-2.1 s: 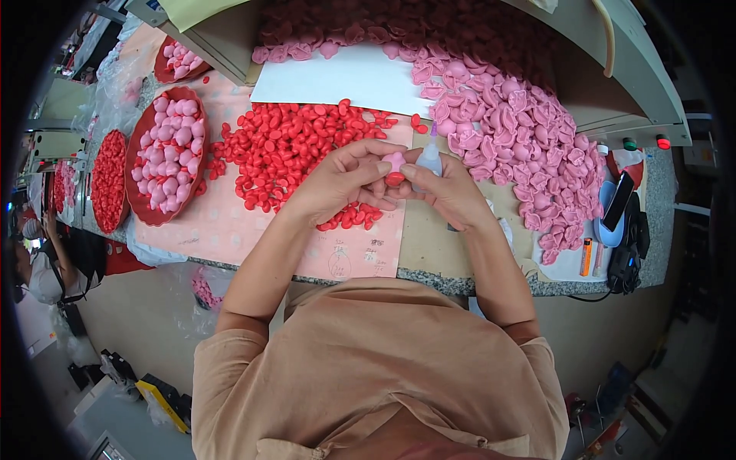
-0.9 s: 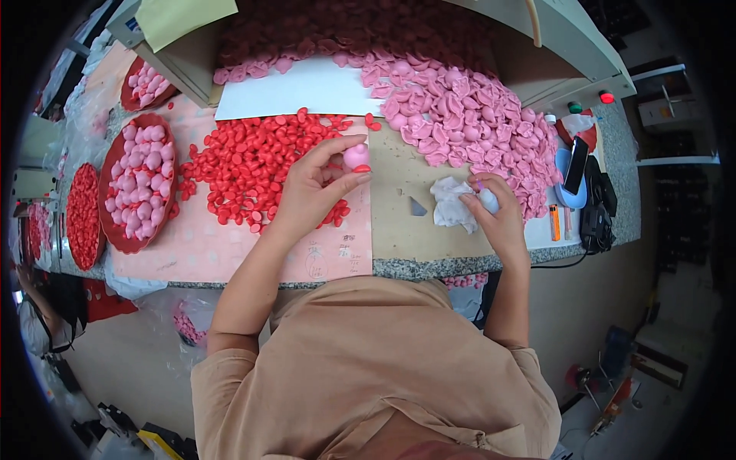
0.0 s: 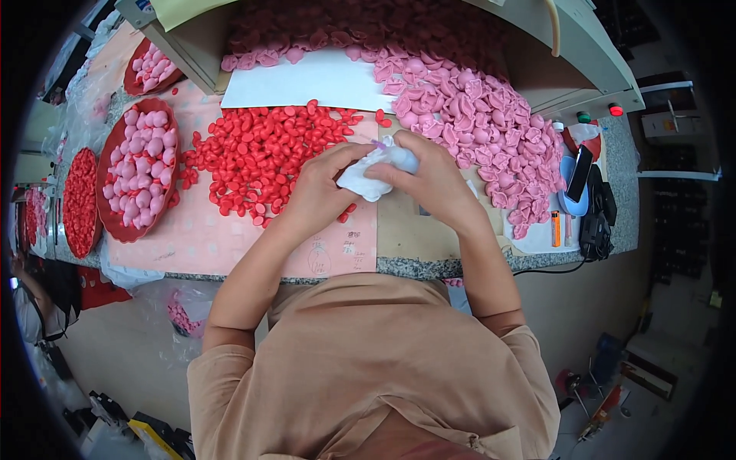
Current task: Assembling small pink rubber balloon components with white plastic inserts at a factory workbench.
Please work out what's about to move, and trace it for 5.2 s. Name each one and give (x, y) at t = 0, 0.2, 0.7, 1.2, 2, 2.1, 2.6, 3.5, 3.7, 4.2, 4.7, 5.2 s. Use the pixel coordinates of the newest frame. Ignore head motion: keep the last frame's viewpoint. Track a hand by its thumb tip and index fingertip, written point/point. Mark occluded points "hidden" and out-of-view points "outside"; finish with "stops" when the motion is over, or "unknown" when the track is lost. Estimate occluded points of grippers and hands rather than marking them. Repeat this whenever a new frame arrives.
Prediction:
small glue bottle with purple tip: (400, 159) (411, 156) (408, 149) (418, 158) (487, 164) (454, 152) (407, 148) (401, 155) stops
round pink piece with red base: hidden hidden (375, 176) (377, 180) (375, 162) (369, 157) (370, 155) (367, 162) stops
crumpled white tissue: (363, 177) (376, 173) (380, 159) (391, 163) (463, 194) stops
left hand: (366, 186)/(374, 148) (372, 194)/(376, 158) (375, 189)/(376, 158) (383, 196)/(380, 171) (372, 183)/(377, 146) (372, 179)/(375, 140) (361, 164)/(367, 138) (361, 162)/(368, 148) stops
right hand: (381, 167)/(390, 151) (387, 171)/(395, 157) (383, 171)/(389, 148) (383, 173)/(391, 152) (450, 166)/(453, 143) (424, 156)/(422, 136) (381, 156)/(370, 147) (377, 163)/(367, 152) stops

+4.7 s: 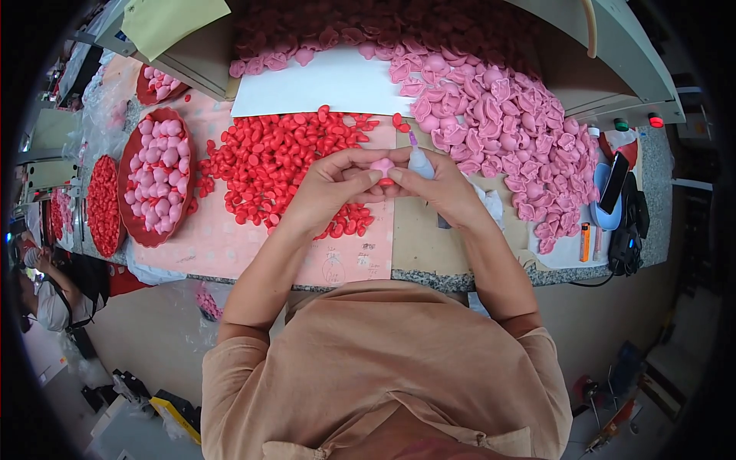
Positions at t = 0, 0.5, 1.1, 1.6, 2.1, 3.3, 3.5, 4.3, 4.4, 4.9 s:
small glue bottle with purple tip: (420, 162) (420, 162) (421, 162) (425, 156) (427, 154) (432, 155) (449, 153) (450, 150) (438, 153) (403, 161)
round pink piece with red base: (383, 170) (383, 170) (383, 170) (385, 160) (384, 156) (363, 143) (264, 133) hidden hidden hidden
left hand: (375, 171)/(384, 158) (375, 171)/(384, 158) (375, 169)/(385, 156) (375, 164)/(387, 146) (373, 158)/(384, 138) (367, 163)/(359, 131) (281, 146)/(255, 124) (168, 167)/(152, 153) (203, 136)/(192, 118) (328, 50)/(323, 53)
right hand: (394, 172)/(384, 162) (393, 171)/(383, 161) (393, 171)/(385, 160) (397, 161)/(385, 153) (399, 159)/(388, 148) (403, 154)/(392, 145) (419, 149)/(411, 155) (429, 140)/(411, 147) (411, 151)/(410, 151) (388, 178)/(390, 160)

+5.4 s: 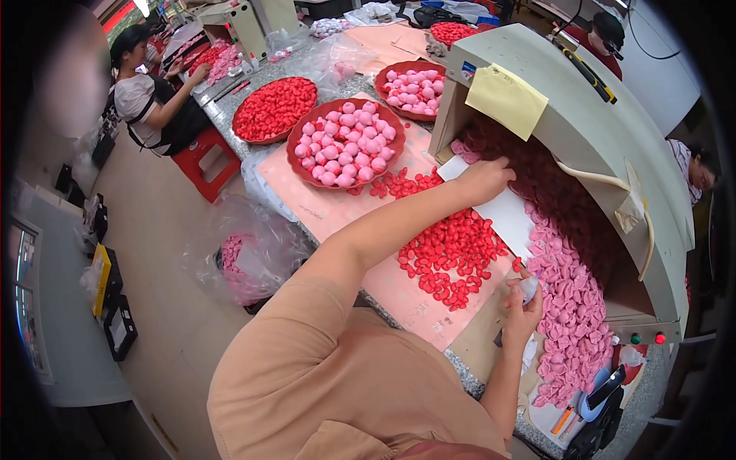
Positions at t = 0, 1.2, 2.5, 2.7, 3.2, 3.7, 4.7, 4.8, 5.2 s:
small glue bottle with purple tip: (528, 287) (494, 288) (532, 292) (529, 293) (520, 291) stops
pink half-shell piece: hidden (478, 204) (488, 252) (488, 245) (496, 260) (502, 268) stops
left hand: (502, 188)/(508, 183) (472, 189)/(486, 190) (495, 238)/(506, 254) (491, 230)/(505, 254) (497, 252)/(506, 253) (499, 265)/(509, 264) (498, 271)/(511, 271) stops
right hand: (513, 287)/(520, 273) (487, 284)/(495, 278) (520, 280)/(517, 269) (514, 282)/(511, 272) (505, 279)/(505, 270) (500, 280)/(498, 271) stops

